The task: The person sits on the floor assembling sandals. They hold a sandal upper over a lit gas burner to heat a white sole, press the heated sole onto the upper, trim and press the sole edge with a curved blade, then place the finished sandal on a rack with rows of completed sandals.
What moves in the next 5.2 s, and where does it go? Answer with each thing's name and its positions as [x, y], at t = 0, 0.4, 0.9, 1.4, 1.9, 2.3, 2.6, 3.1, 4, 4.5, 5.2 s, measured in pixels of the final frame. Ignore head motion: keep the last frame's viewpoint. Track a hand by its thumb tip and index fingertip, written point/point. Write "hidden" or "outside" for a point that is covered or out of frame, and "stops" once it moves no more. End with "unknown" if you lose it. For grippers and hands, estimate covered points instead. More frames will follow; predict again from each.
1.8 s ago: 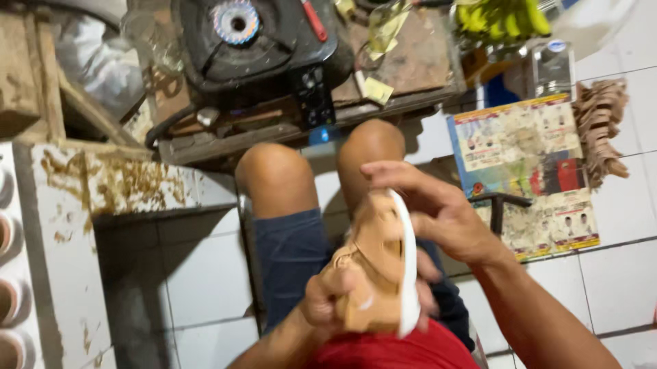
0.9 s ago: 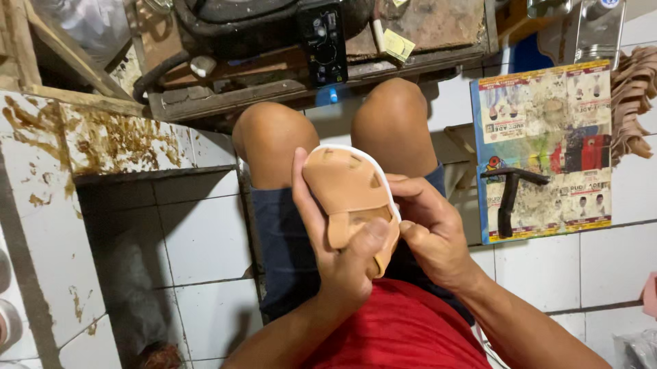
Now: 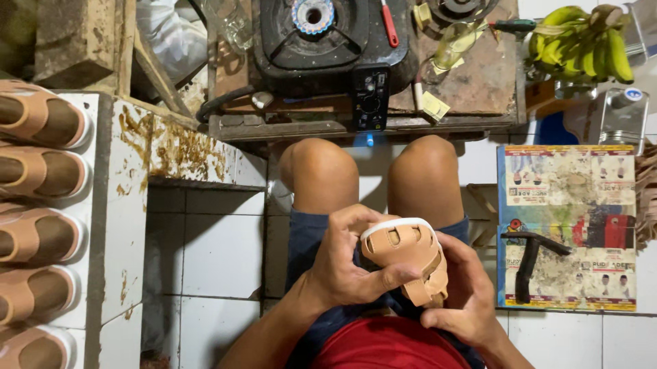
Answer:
tan sandal with white sole: [407, 256] [404, 257] [414, 256] [556, 196] [550, 198] [584, 158] [584, 134] [410, 190] [415, 225] [422, 266] [408, 273]
left hand: [413, 276]/[385, 217] [406, 268]/[371, 227] [413, 251]/[381, 216] [470, 245]/[474, 228] [467, 246]/[473, 232] [467, 240]/[474, 229] [467, 226]/[471, 205] [410, 191]/[397, 153] [373, 218]/[369, 177] [436, 313]/[423, 224] [421, 316]/[406, 229]
right hand: [427, 320]/[437, 236] [429, 317]/[433, 236] [449, 312]/[435, 238] [573, 199]/[559, 195] [557, 206]/[595, 205] [590, 185]/[564, 165] [595, 166]/[556, 158] [481, 224]/[475, 166] [416, 275]/[448, 190] [419, 312]/[442, 213] [409, 316]/[425, 231]

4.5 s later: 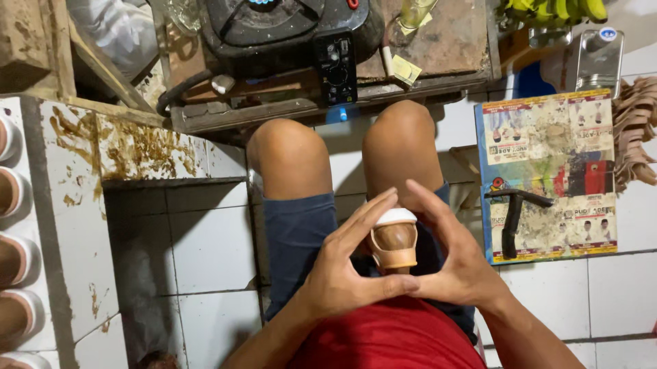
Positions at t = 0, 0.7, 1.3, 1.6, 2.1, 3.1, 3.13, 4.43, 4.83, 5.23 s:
tan sandal with white sole: [394, 240] [382, 249] [368, 223] [373, 241] [358, 234] [355, 240] [357, 241] outside outside outside
left hand: [409, 286]/[391, 198] [397, 290]/[376, 204] [355, 250]/[335, 172] [346, 284]/[339, 192] [361, 249]/[335, 166] [364, 247]/[325, 201] [364, 245]/[329, 204] outside outside outside
right hand: [396, 285]/[412, 184] [387, 290]/[396, 204] [384, 275]/[401, 182] [396, 275]/[392, 219] [401, 204]/[383, 173] [389, 295]/[382, 200] [384, 295]/[382, 200] unknown

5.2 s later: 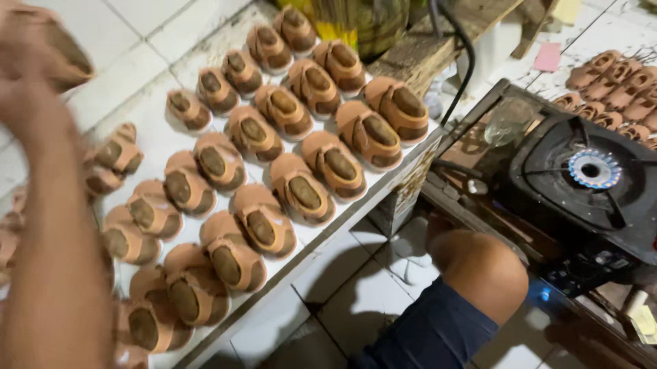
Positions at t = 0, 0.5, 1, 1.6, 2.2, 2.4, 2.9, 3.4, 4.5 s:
tan sandal upper on a shoe last: [46, 51] outside outside outside outside outside outside outside outside
white rubber sole: hidden hidden hidden hidden hidden hidden [453, 186] [629, 140] [588, 119]
left hand: [62, 49]/outside outside [481, 239]/[489, 238] [483, 229]/[478, 230] [491, 211]/[485, 205] [459, 223]/[455, 216] [451, 188]/[458, 172] [629, 155]/[625, 102] [601, 131]/[590, 103]

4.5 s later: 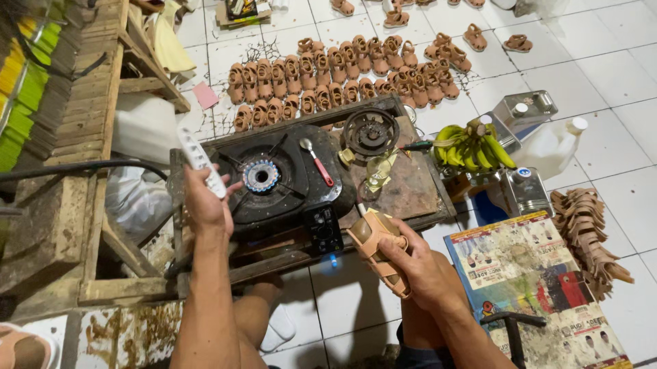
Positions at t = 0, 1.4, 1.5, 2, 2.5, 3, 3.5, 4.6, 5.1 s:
tan sandal upper on a shoe last: [382, 252] [390, 234] [354, 208] [240, 144] [227, 145] [225, 152] [282, 192] [353, 355] [348, 349]
white rubber sole: [202, 163] [222, 163] [215, 214] [288, 259] [281, 266] [262, 260] [244, 250] [319, 334] [316, 325]
left hand: [214, 167]/[195, 150] [228, 167]/[191, 145] [211, 199]/[201, 185] [257, 241]/[284, 223] [253, 247]/[280, 228] [222, 255]/[254, 225] [198, 250]/[228, 216] [303, 353]/[310, 304] [301, 347]/[314, 304]
right hand: [385, 241]/[380, 222] [398, 212]/[381, 215] [355, 185]/[345, 191] [235, 151]/[242, 134] [223, 153]/[232, 134] [222, 158]/[235, 150] [272, 172]/[274, 175] outside/[365, 314] outside/[359, 312]

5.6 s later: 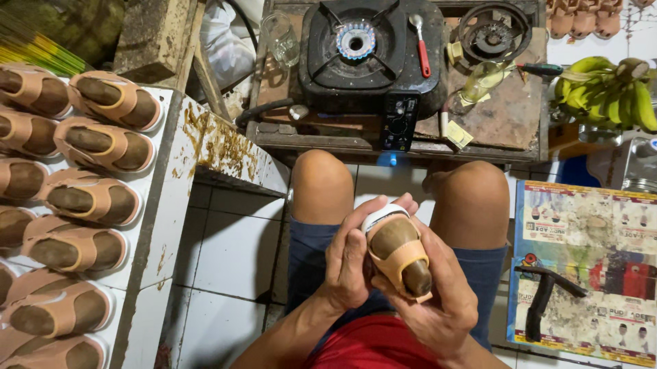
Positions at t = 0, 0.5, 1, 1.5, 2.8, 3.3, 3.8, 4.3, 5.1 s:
tan sandal upper on a shoe last: [398, 256] [393, 266] [392, 270] [394, 272] [430, 327] [401, 316] [401, 320] [384, 274] [380, 259]
white rubber sole: [382, 215] [375, 226] [374, 232] [371, 237] [422, 290] [399, 279] [397, 286] [408, 264] [405, 246]
left hand: [355, 233]/[384, 201] [346, 245]/[378, 212] [345, 251]/[377, 218] [346, 255]/[374, 225] [401, 314]/[424, 284] [374, 283]/[394, 281] [376, 296]/[393, 292] [378, 262]/[383, 231] [382, 248]/[381, 218]
right hand: [375, 277]/[423, 230] [369, 285]/[417, 239] [366, 291]/[415, 243] [372, 295]/[417, 243] [450, 326]/[458, 290] [408, 315]/[421, 283] [406, 320]/[423, 285] [429, 305]/[430, 258] [416, 287]/[417, 235]

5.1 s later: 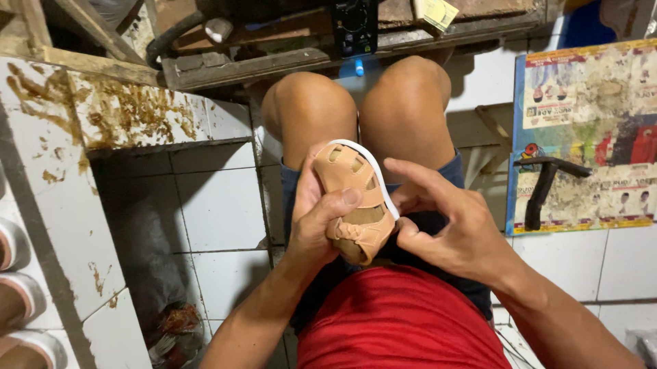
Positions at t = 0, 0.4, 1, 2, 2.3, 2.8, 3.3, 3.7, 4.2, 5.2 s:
tan sandal upper on a shoe last: [352, 205] [366, 193] [369, 95] [353, 203] [368, 218] [364, 217] [421, 223] [368, 194] stops
white rubber sole: [380, 182] [398, 173] [370, 119] [387, 180] [390, 180] [387, 190] [421, 188] [396, 181] stops
black T-shaped cobbler's hammer with curved blade end: [544, 179] [544, 179] [544, 179] [544, 179] [544, 179] [544, 179] [544, 179] [543, 176] [472, 158] [484, 206]
left hand: [350, 194]/[345, 152] [358, 189]/[353, 109] [388, 132]/[372, 69] [335, 192]/[352, 133] [372, 231]/[370, 157] [384, 241]/[373, 175] [452, 276]/[425, 158] [364, 183]/[374, 135] [365, 184]/[379, 144] [356, 170]/[375, 139]
right hand: [402, 225]/[393, 164] [387, 239]/[378, 182] [404, 125]/[412, 88] [392, 243]/[397, 170] [412, 206]/[409, 170] [413, 214]/[405, 180] [506, 155]/[534, 122] [539, 164]/[551, 152] [443, 161]/[418, 153] [442, 219]/[423, 204]

